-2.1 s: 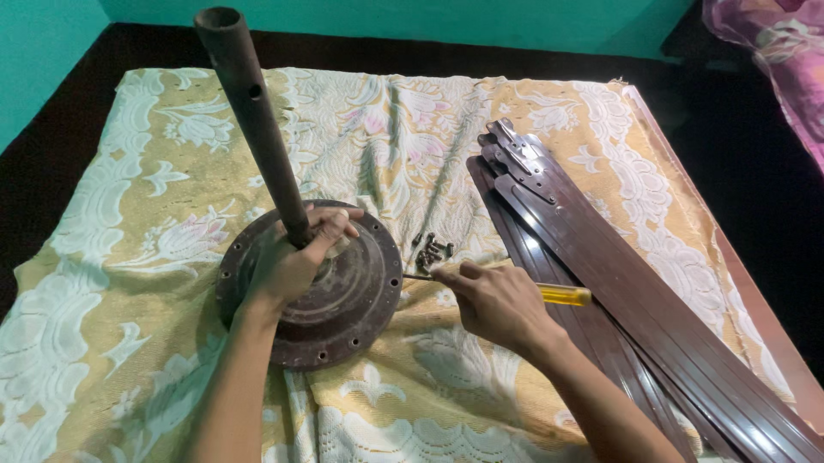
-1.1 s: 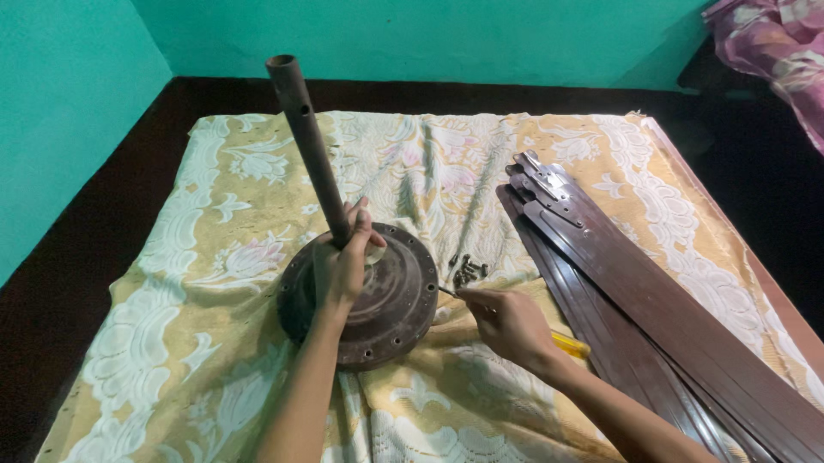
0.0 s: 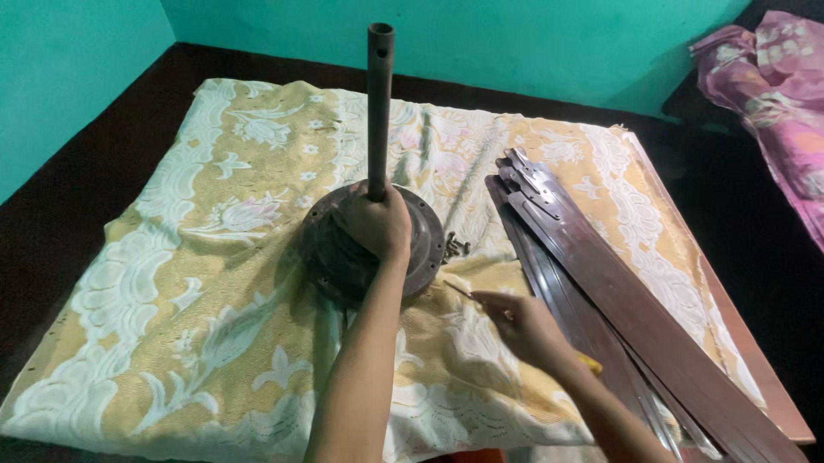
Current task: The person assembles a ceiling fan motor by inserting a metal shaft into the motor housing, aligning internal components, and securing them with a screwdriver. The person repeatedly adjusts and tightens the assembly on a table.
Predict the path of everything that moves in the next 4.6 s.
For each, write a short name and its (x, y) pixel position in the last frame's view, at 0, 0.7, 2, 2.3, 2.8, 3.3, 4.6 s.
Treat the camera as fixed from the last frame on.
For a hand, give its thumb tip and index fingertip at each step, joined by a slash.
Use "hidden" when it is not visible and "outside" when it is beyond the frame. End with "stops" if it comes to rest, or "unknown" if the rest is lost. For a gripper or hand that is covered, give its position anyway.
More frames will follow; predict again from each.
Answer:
dark fan motor cover with stator and rod: (373, 239) (390, 249) (382, 249) (380, 233) (391, 233) (383, 201) (380, 209)
yellow-handled screwdriver: (579, 359) (550, 384) (544, 329) stops
left hand: (381, 179)/(378, 188) (413, 193)/(402, 189) (369, 203)/(356, 166) (396, 217)/(393, 196) (411, 227)/(381, 135) (332, 177)/(363, 181) (420, 232)/(365, 175)
right hand: (495, 316)/(481, 301) (464, 326)/(454, 309) (372, 170)/(379, 165) (378, 141)/(383, 176) (408, 113)/(424, 151) (470, 112)/(472, 162) (465, 153)/(449, 169)

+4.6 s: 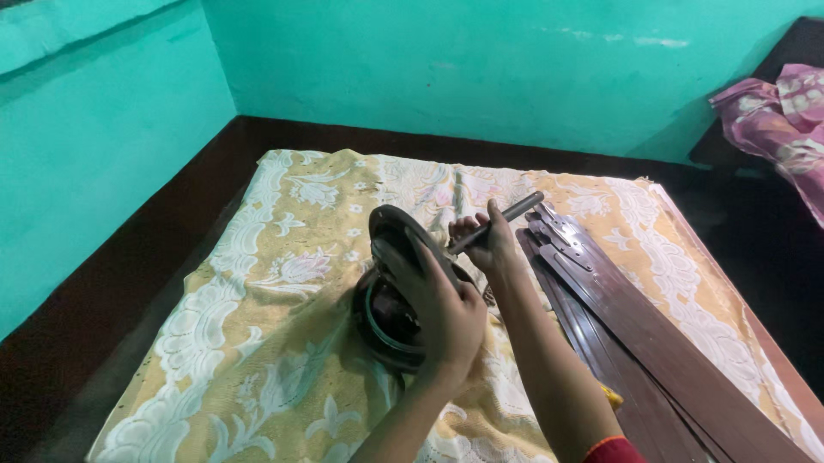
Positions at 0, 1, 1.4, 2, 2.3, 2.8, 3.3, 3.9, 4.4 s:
dark fan motor cover with stator and rod: (416, 257) (437, 263) (429, 262) (428, 247) (419, 242) stops
left hand: (458, 281)/(407, 231) (397, 211)/(349, 193) (387, 220)/(396, 226) (370, 236)/(366, 234) (361, 242)/(360, 234) (377, 229)/(380, 211) (387, 233)/(388, 233) (386, 236)/(379, 216) (393, 239)/(336, 206)
right hand: (494, 201)/(480, 216) (518, 215)/(489, 224) (470, 258)/(475, 246) (482, 216)/(469, 208) (476, 216)/(465, 211) (472, 222)/(478, 204) (417, 272)/(434, 252) (438, 247)/(455, 209) (449, 247)/(471, 231)

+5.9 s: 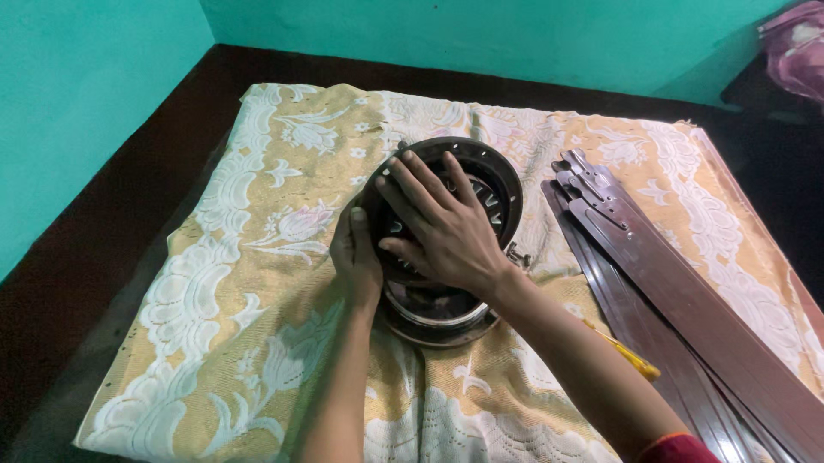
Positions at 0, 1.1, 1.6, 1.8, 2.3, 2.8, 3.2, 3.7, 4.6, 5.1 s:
left hand: (356, 211)/(369, 194) (347, 214)/(371, 198) (344, 219)/(378, 208) (344, 218)/(381, 206) (342, 211)/(375, 198) (343, 209)/(377, 194) (406, 225)/(374, 189) (307, 220)/(332, 189) (377, 181)/(351, 141) (407, 164)/(408, 144)
right hand: (389, 244)/(389, 181) (502, 221)/(519, 178) (422, 299)/(415, 268) (430, 306)/(421, 286) (482, 231)/(487, 231) (486, 149)/(485, 154) (366, 193)/(388, 133) (402, 251)/(404, 212) (518, 187)/(518, 156) (520, 192)/(509, 183)

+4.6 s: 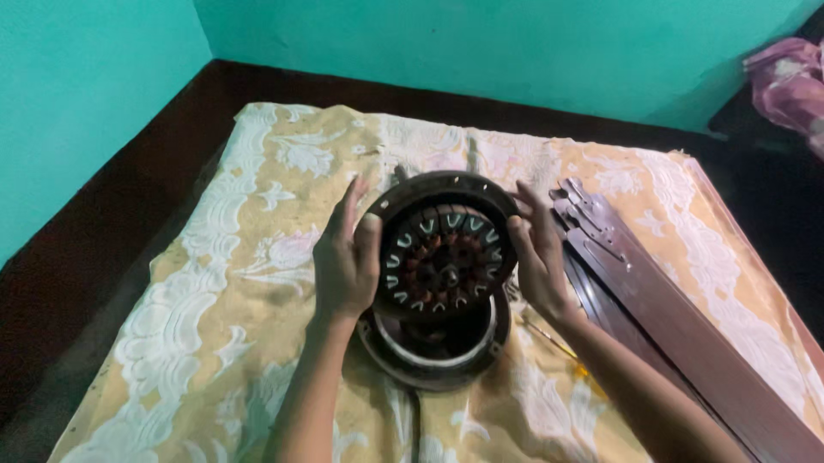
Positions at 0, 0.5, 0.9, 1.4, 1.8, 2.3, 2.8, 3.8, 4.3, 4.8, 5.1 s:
left hand: (371, 214)/(346, 170) (403, 195)/(405, 174) (407, 204)/(404, 168) (376, 211)/(380, 197) (376, 212)/(379, 191) (442, 348)/(453, 313) (373, 258)/(348, 210) (402, 260)/(403, 222) (371, 256)/(378, 234) (292, 275)/(292, 221) (313, 255)/(264, 224)
right hand: (518, 220)/(519, 188) (519, 223)/(508, 213) (514, 227)/(519, 200) (504, 230)/(515, 187) (448, 319)/(439, 277) (476, 320)/(469, 280) (446, 348)/(445, 331) (428, 296)/(408, 256) (482, 299)/(494, 246) (441, 377)/(422, 338) (556, 248)/(542, 231)

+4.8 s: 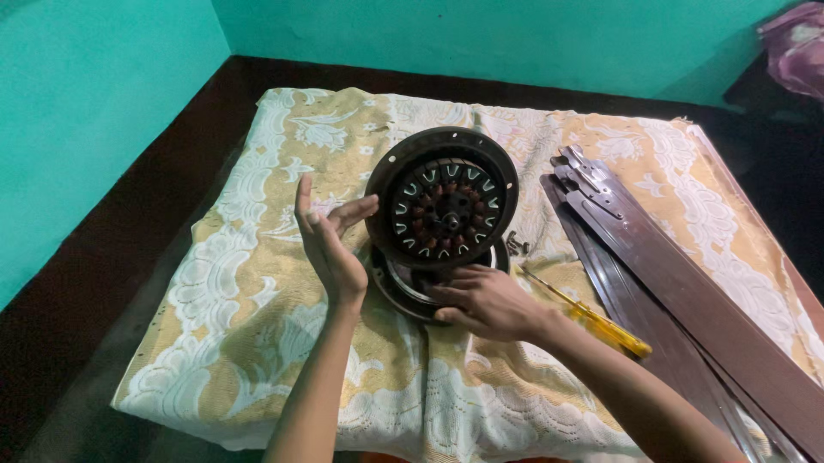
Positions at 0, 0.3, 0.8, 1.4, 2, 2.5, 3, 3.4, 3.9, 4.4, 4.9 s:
left hand: (309, 212)/(307, 175) (326, 198)/(284, 180) (415, 198)/(367, 166) (416, 229)/(397, 199) (413, 209)/(395, 182) (430, 227)/(398, 194) (438, 222)/(417, 182) (451, 248)/(400, 193) (438, 256)/(408, 176) (432, 212)/(408, 166) (435, 212)/(411, 166)
right hand: (440, 308)/(425, 280) (542, 193)/(531, 181) (504, 186)/(510, 163) (488, 200)/(490, 159) (477, 223)/(495, 191) (478, 212)/(496, 179) (477, 213)/(491, 189) (481, 213)/(498, 178) (482, 209)/(496, 186) (482, 216)/(497, 182) (471, 230)/(497, 184)

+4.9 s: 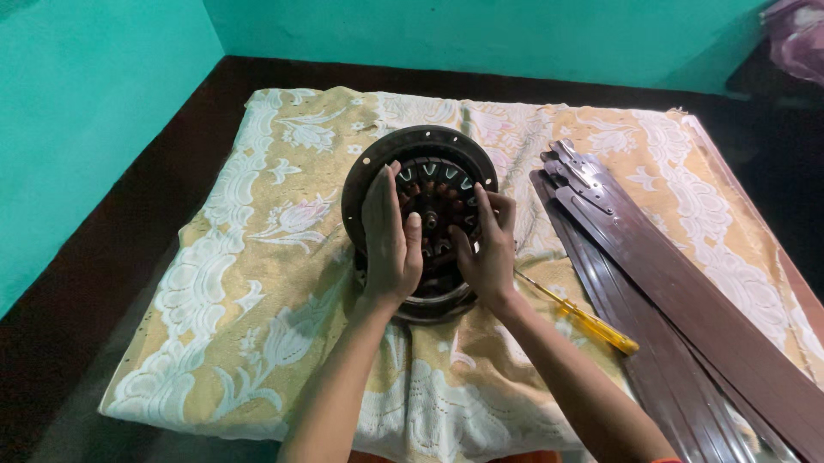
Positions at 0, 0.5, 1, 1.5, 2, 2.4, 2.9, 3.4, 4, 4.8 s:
dark fan motor cover with stator and rod: (420, 201) (429, 212) (422, 199) (433, 207) (437, 205) (442, 207) (446, 216) (426, 230) (413, 243) (425, 241)
left hand: (414, 214)/(387, 169) (372, 213)/(341, 176) (330, 195)/(344, 178) (336, 171)/(353, 163) (356, 186)/(372, 211) (363, 191)/(372, 220) (376, 199)/(394, 187) (340, 210)/(339, 194) (353, 262)/(363, 249) (357, 257)/(354, 248)
right hand: (455, 230)/(479, 184) (515, 182)/(509, 172) (479, 189)/(466, 197) (473, 172)/(458, 177) (480, 167)/(465, 171) (476, 167)/(461, 169) (452, 177)/(439, 183) (454, 148)/(442, 164) (436, 162)/(430, 192) (425, 170)/(438, 201)

